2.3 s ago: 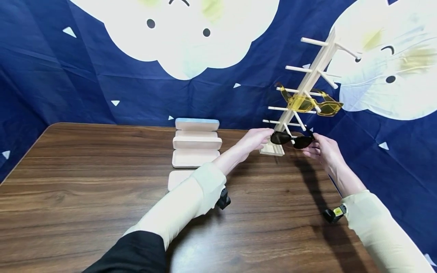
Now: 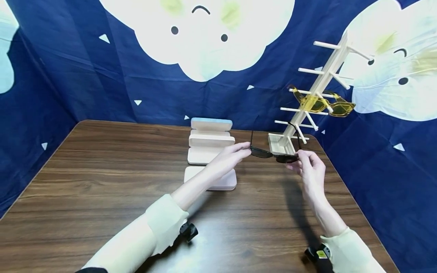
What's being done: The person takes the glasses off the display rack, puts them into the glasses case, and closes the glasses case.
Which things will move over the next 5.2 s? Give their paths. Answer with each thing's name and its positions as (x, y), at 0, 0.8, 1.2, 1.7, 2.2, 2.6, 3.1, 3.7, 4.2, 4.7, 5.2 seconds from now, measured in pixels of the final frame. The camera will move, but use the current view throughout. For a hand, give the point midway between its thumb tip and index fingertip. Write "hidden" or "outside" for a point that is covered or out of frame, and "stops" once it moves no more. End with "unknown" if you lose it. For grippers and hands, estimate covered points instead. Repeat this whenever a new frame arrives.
black sunglasses: (274, 155) (240, 158) (228, 158) (218, 163) (218, 165) stops
left hand: (245, 147) (209, 152) (196, 152) (187, 156) (189, 159) (189, 162) (188, 155) (188, 156) (189, 159) (190, 160) (192, 161)
right hand: (293, 153) (260, 153) (247, 154) (238, 160) (237, 160) (236, 162) (237, 161) (236, 162) (236, 161) (236, 160) (237, 157)

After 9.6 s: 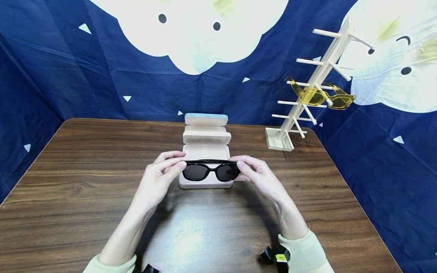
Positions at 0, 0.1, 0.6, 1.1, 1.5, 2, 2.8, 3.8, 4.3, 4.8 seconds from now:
black sunglasses: (211, 171) (211, 171) (211, 173) (210, 168) (211, 161) (207, 154) stops
left hand: (181, 163) (181, 163) (181, 165) (181, 160) (181, 153) (178, 147) stops
right hand: (227, 162) (228, 163) (229, 163) (228, 161) (227, 154) (222, 146) stops

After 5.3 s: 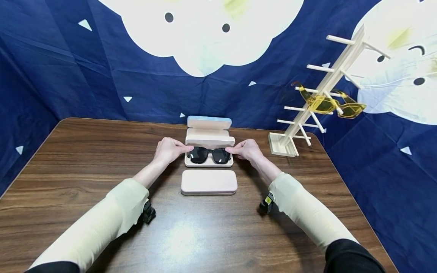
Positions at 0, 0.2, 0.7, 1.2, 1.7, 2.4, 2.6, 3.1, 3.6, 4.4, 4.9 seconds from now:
left hand: (183, 149) (183, 149) (183, 148) (184, 149) (182, 149) (181, 138) (181, 139) (184, 142) (186, 142) (186, 144) (187, 146)
right hand: (223, 151) (223, 151) (223, 150) (223, 151) (223, 152) (228, 144) (227, 143) (224, 143) (223, 144) stops

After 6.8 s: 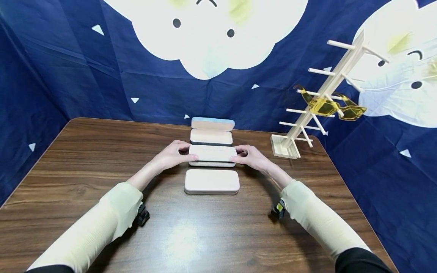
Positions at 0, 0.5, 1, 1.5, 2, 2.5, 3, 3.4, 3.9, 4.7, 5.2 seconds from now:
white glasses case: (212, 155) (213, 158) (213, 158) (215, 161) (216, 165) (242, 173) stops
right hand: (224, 156) (224, 159) (224, 159) (225, 160) (227, 157) (244, 150) (266, 146) (286, 146) (327, 137) (361, 127) (370, 118)

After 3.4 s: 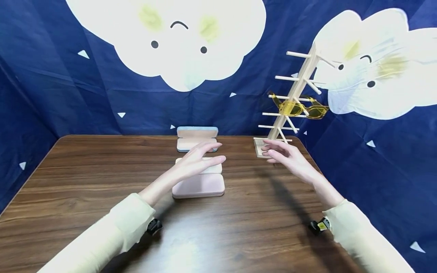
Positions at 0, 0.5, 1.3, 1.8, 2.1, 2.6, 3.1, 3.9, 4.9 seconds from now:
yellow sunglasses: (304, 110) (304, 110) (304, 110) (304, 110) (304, 110) (304, 110) (304, 111) (309, 115) (302, 133)
left hand: (217, 151) (234, 144) (257, 130) (261, 119) (263, 115) (267, 110) (275, 107) (279, 107) (268, 123)
right hand: (261, 146) (295, 135) (322, 123) (330, 116) (329, 111) (322, 108) (316, 109) (324, 110) (325, 129)

